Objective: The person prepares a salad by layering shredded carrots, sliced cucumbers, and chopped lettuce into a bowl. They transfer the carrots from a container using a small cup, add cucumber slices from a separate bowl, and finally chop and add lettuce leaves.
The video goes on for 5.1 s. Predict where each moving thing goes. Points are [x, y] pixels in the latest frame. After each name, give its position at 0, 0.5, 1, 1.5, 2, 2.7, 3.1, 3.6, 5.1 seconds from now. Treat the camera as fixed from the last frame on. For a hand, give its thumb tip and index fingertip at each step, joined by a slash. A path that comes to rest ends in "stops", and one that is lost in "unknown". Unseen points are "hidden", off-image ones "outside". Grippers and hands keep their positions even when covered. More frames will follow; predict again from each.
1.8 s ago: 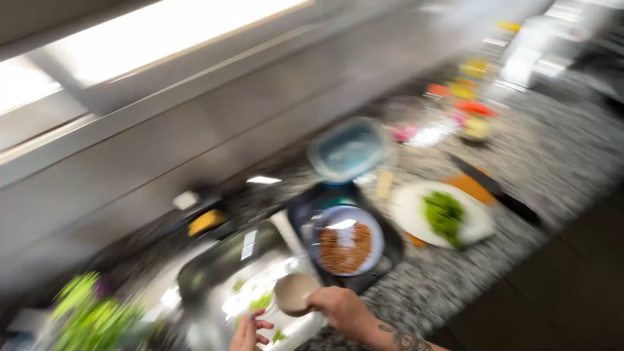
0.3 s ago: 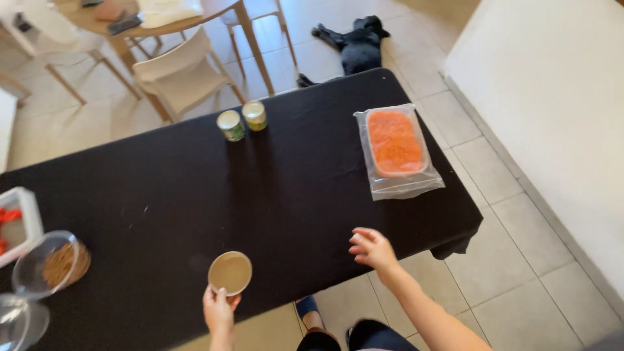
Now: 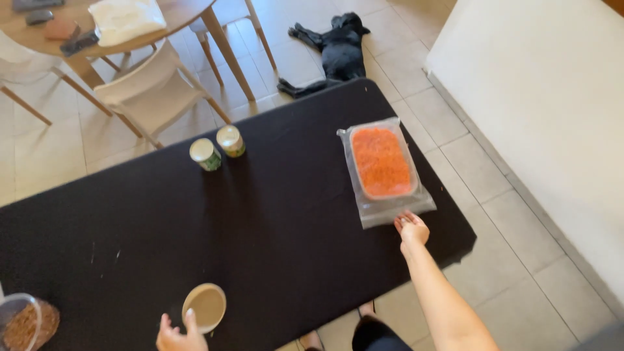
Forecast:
small beige cup: [205, 307] [205, 307] [205, 307] [205, 307] [205, 307] [205, 307] [205, 307] [205, 307] [81, 345]
rectangular container of shredded carrots: [382, 162] [379, 174] [367, 227] [427, 201] [299, 255] outside outside outside outside
clear plastic zip bag: [385, 175] [385, 183] [344, 223] [261, 242] stops
left hand: [190, 310]/[163, 315] [318, 223]/[313, 220] [273, 223]/[285, 227] [243, 226]/[214, 237] [294, 308]/[246, 291] outside outside outside outside
right hand: [403, 218]/[405, 211] [404, 202]/[398, 195] [418, 217]/[401, 206] [489, 200]/[472, 187] [356, 262]/[340, 228] outside outside outside outside/[91, 321]

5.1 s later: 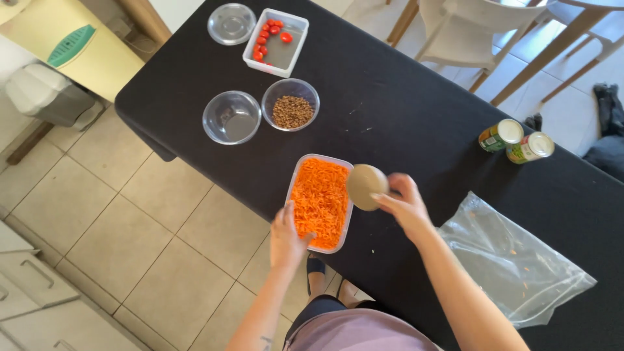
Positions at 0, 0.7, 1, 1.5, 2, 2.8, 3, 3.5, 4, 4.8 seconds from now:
small beige cup: [368, 186] [323, 184] [337, 180] [341, 189] [364, 188] [354, 193] [345, 194] stops
left hand: [314, 236]/[289, 203] [331, 207]/[307, 190] [336, 201]/[324, 170] [346, 200]/[352, 189] [341, 228]/[317, 178] [326, 205]/[327, 187] [346, 215]/[348, 180] [335, 204]/[340, 198] [319, 197]/[326, 194] [329, 186]/[328, 184]
right hand: [375, 197]/[389, 180] [331, 203]/[320, 177] [340, 188]/[345, 167] [357, 193]/[353, 183] [382, 192]/[380, 182] [372, 197]/[370, 185] [357, 199]/[356, 187] [359, 200]/[358, 188] [367, 201]/[366, 187] [366, 200]/[363, 187]

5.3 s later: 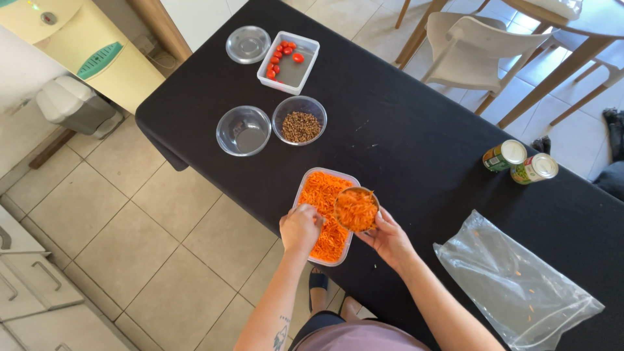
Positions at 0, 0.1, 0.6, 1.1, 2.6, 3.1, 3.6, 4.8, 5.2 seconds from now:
small beige cup: [357, 209] [356, 210] [351, 189] [342, 170] [342, 171] [388, 202] [398, 204] [383, 204] [409, 235]
rectangular container of shredded carrots: [325, 216] [325, 216] [319, 217] [318, 203] [318, 203] [325, 210] [371, 227] stops
clear round bowl with lentils: [299, 121] [299, 121] [299, 121] [299, 121] [299, 121] [299, 121] [299, 121] [323, 178] [323, 183]
left hand: [321, 217]/[318, 219] [316, 219]/[319, 217] [324, 231]/[330, 224] [307, 225]/[310, 222] [327, 122]/[322, 133] [302, 205]/[297, 210] [298, 154]/[302, 165] [334, 183]/[332, 185] [383, 205]/[380, 205]
right hand: [376, 213]/[371, 202] [376, 213]/[370, 202] [369, 194]/[361, 186] [355, 178]/[353, 171] [360, 187]/[359, 177] [406, 216]/[407, 206] [413, 223]/[415, 210] [394, 222]/[400, 213] [421, 258]/[426, 246]

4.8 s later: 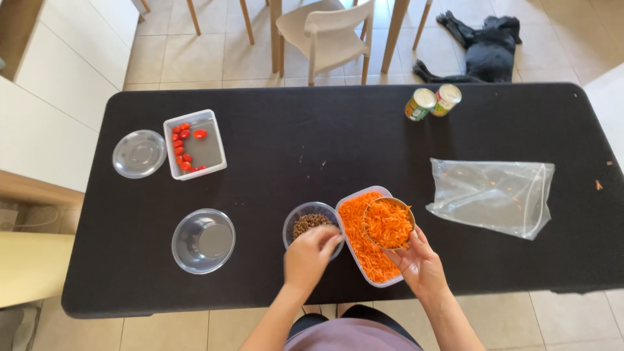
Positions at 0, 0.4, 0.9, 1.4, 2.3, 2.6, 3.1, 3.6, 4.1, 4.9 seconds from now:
small beige cup: [388, 222] [424, 230] [444, 231] [435, 226] [431, 232] [375, 229] [311, 228] [358, 220] [399, 223] [419, 224]
clear round bowl with lentils: [313, 230] [315, 233] [315, 233] [315, 233] [315, 233] [315, 233] [311, 234] [305, 243] [314, 233] [314, 233]
left hand: [340, 239]/[337, 240] [393, 227]/[389, 227] [404, 226]/[410, 221] [408, 219]/[403, 218] [378, 261]/[362, 265] [308, 284]/[304, 287] [292, 261]/[292, 266] [282, 256]/[283, 261] [306, 233]/[307, 214] [320, 238]/[326, 224]
right hand: [411, 233]/[405, 219] [449, 244]/[441, 228] [470, 245]/[462, 231] [461, 239]/[451, 225] [453, 247]/[448, 230] [398, 237]/[392, 225] [321, 247]/[313, 239] [372, 230]/[384, 214] [417, 236]/[423, 227] [437, 240]/[443, 232]

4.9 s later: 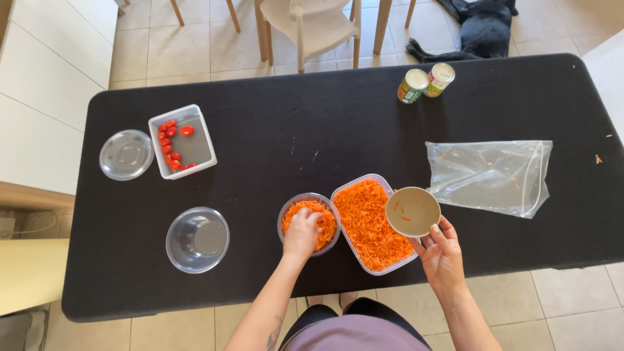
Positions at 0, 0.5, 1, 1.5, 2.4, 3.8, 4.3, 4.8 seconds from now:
small beige cup: [412, 212] [414, 211] [420, 210] [412, 233] [429, 213] [449, 206] [443, 202] [428, 203]
left hand: [314, 230]/[320, 216] [299, 214]/[308, 209] [320, 228]/[329, 218] [298, 232]/[307, 221] [376, 235]/[377, 217] [396, 230]/[386, 221] [383, 215]/[373, 205] [311, 224]/[312, 207]
right hand: [431, 227]/[437, 218] [433, 226]/[438, 217] [439, 227]/[445, 218] [414, 254]/[423, 234] [449, 217]/[451, 209] [473, 205]/[467, 196] [467, 200]/[461, 192] [452, 201]/[449, 193]

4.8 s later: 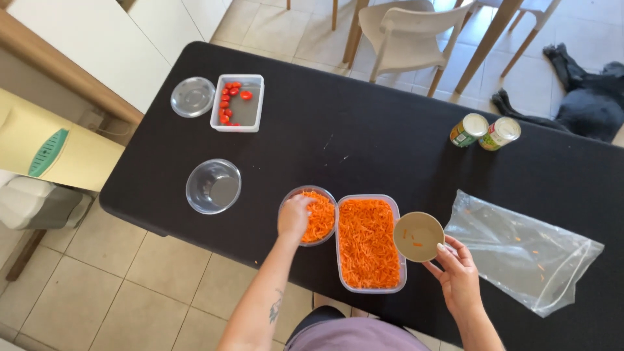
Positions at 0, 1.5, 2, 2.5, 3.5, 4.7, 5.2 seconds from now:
small beige cup: [418, 237] [409, 236] [396, 235] [394, 236] [436, 267] hidden hidden
left hand: [307, 212]/[315, 198] [302, 221]/[304, 209] [304, 226]/[308, 223] [332, 245]/[346, 236] [333, 280]/[331, 284] outside outside
right hand: [441, 245]/[444, 237] [429, 244]/[433, 236] [411, 249]/[419, 234] [395, 261]/[406, 240] [457, 274]/[459, 270] outside outside

